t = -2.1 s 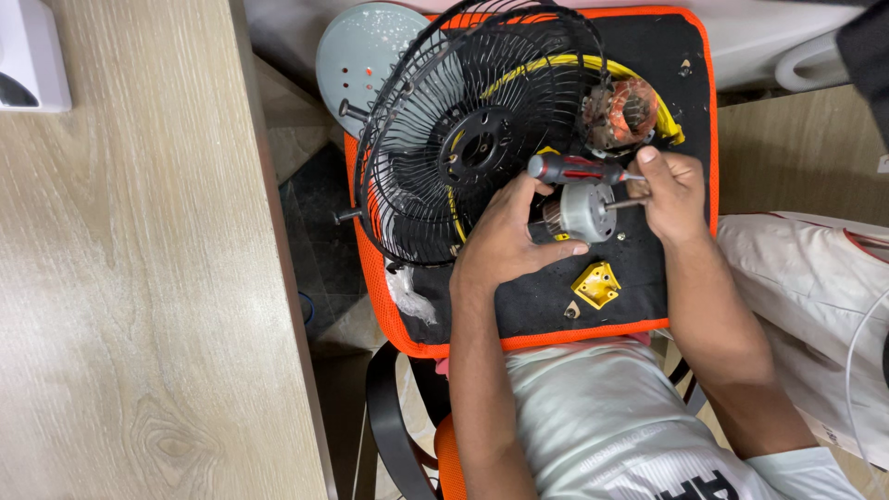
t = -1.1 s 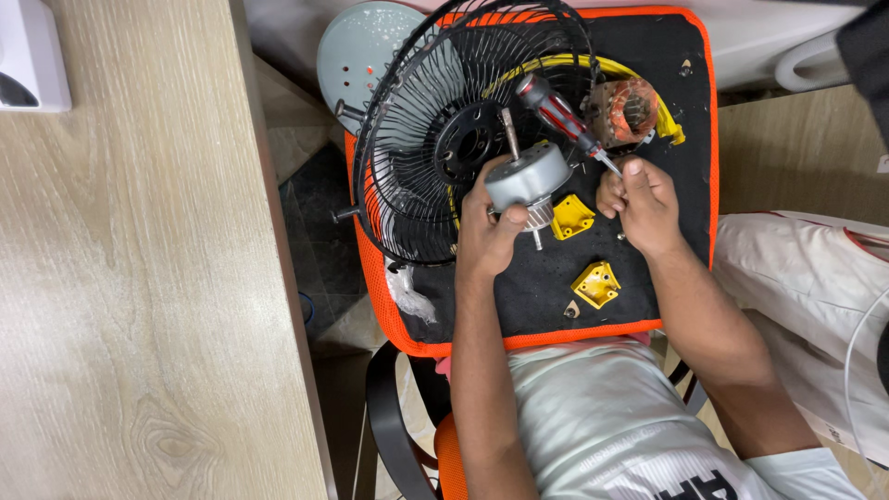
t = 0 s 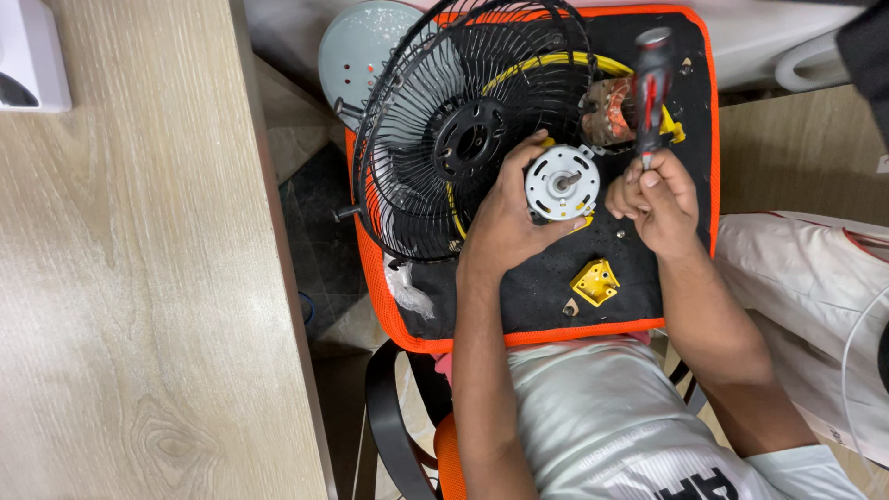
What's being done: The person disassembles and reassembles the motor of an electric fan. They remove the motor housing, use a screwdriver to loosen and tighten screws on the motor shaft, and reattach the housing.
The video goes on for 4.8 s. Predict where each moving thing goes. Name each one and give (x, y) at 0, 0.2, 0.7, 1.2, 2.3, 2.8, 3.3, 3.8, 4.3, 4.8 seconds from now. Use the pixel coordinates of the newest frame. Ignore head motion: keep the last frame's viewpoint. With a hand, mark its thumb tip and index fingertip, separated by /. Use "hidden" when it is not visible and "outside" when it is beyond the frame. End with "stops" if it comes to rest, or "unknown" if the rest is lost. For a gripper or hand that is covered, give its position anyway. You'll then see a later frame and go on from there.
grey motor housing with rotor and shaft: (563, 183) (566, 184) (570, 194) (568, 196) (574, 196) (575, 194) (570, 187) (547, 181) (544, 175) (552, 174)
red and black screwdriver: (650, 97) (582, 133) (567, 153) (559, 166) (562, 168) (590, 156) (594, 142) (595, 118) (584, 118) (585, 114)
left hand: (586, 226)/(543, 144) (580, 228)/(549, 143) (583, 236)/(559, 152) (580, 237)/(559, 158) (581, 237)/(561, 150) (579, 239)/(557, 153) (586, 231)/(550, 150) (537, 194)/(534, 157) (531, 173)/(526, 145) (553, 183)/(533, 151)
right hand: (653, 179)/(634, 182) (625, 178)/(620, 183) (624, 184)/(630, 189) (618, 189)/(624, 191) (622, 182)/(627, 188) (642, 176)/(633, 189) (652, 167)/(637, 182) (616, 196)/(622, 190) (561, 223)/(590, 193) (563, 215)/(590, 185)

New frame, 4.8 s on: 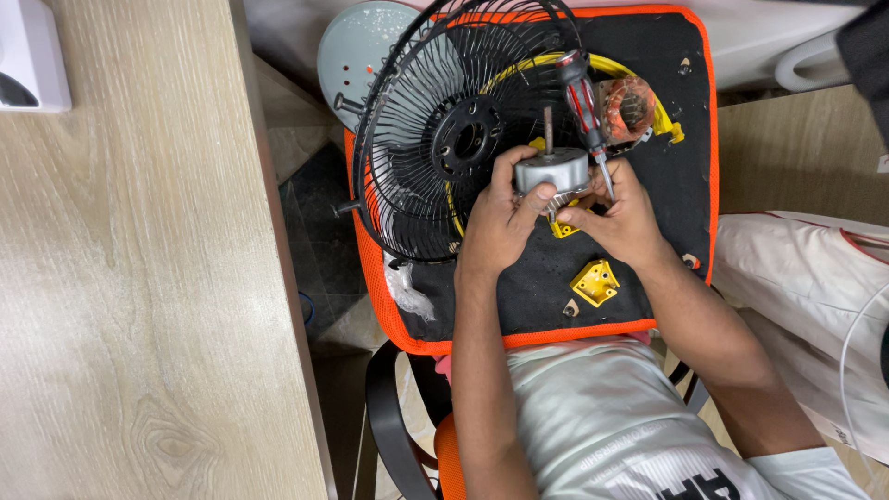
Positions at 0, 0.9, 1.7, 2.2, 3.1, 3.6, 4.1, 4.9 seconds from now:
grey motor housing with rotor and shaft: (551, 174) (549, 174) (551, 176) (554, 174) (563, 189) (564, 200) stops
red and black screwdriver: (585, 114) (583, 116) (581, 115) (590, 115) (606, 106) (584, 117) (613, 108) (616, 107)
left hand: (553, 182)/(533, 151) (559, 191)/(531, 152) (556, 182)/(536, 149) (569, 204)/(544, 152) (586, 229)/(550, 138) (586, 249)/(563, 153) (585, 250)/(562, 164) (582, 240)/(558, 168)
right hand: (563, 215)/(590, 185) (568, 206)/(576, 184) (565, 212)/(571, 181) (591, 195)/(599, 192) (618, 172)/(608, 174) (582, 210)/(595, 181) (591, 229)/(608, 190) (584, 224)/(605, 190)

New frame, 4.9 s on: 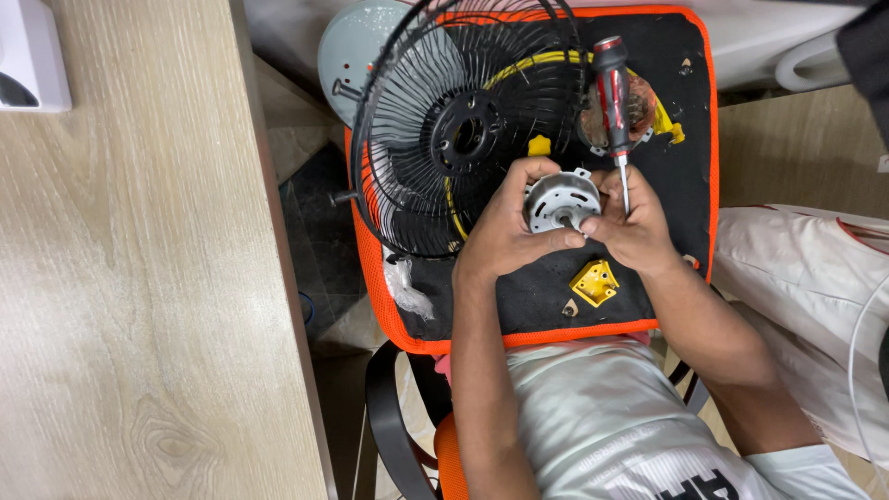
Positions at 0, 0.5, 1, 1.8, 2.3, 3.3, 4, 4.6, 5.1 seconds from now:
grey motor housing with rotor and shaft: (561, 204) (596, 213) (574, 189) (548, 131) (535, 124) (541, 118) (531, 141) (532, 143) (535, 148)
red and black screwdriver: (615, 108) (675, 93) (683, 98) (542, 251) (560, 151) (558, 143) (535, 168) (539, 169) (540, 175)
left hand: (582, 241)/(558, 169) (574, 210)/(573, 179) (554, 202)/(522, 137) (552, 168)/(516, 133) (541, 173)/(512, 146) (545, 174)/(512, 141) (546, 175)/(510, 188) (572, 174)/(525, 171) (576, 181)/(534, 174)
right hand: (584, 224)/(605, 191) (638, 215)/(649, 200) (623, 208)/(625, 181) (581, 253)/(583, 239) (596, 170)/(599, 171) (594, 166)/(599, 166) (575, 184)/(582, 179) (576, 179)/(582, 176) (576, 185)/(583, 185)

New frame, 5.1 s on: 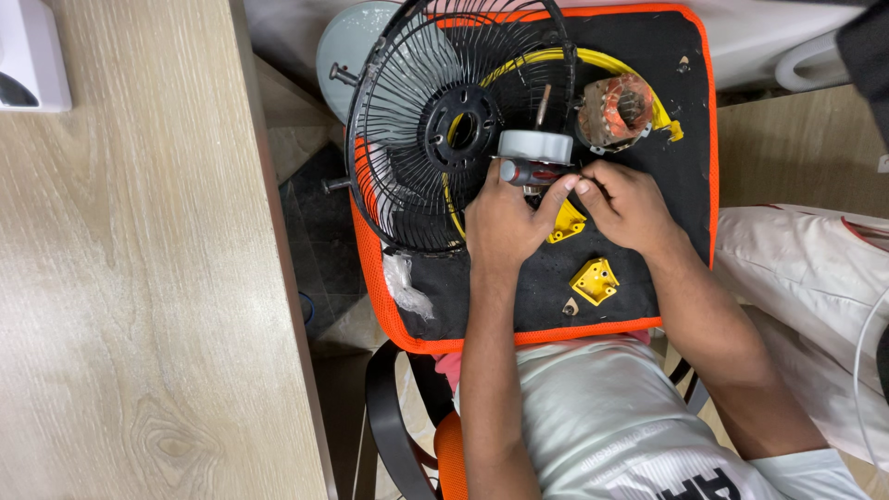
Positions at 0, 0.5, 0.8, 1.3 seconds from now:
grey motor housing with rotor and shaft: (535, 147) (536, 140) (551, 139) (552, 142)

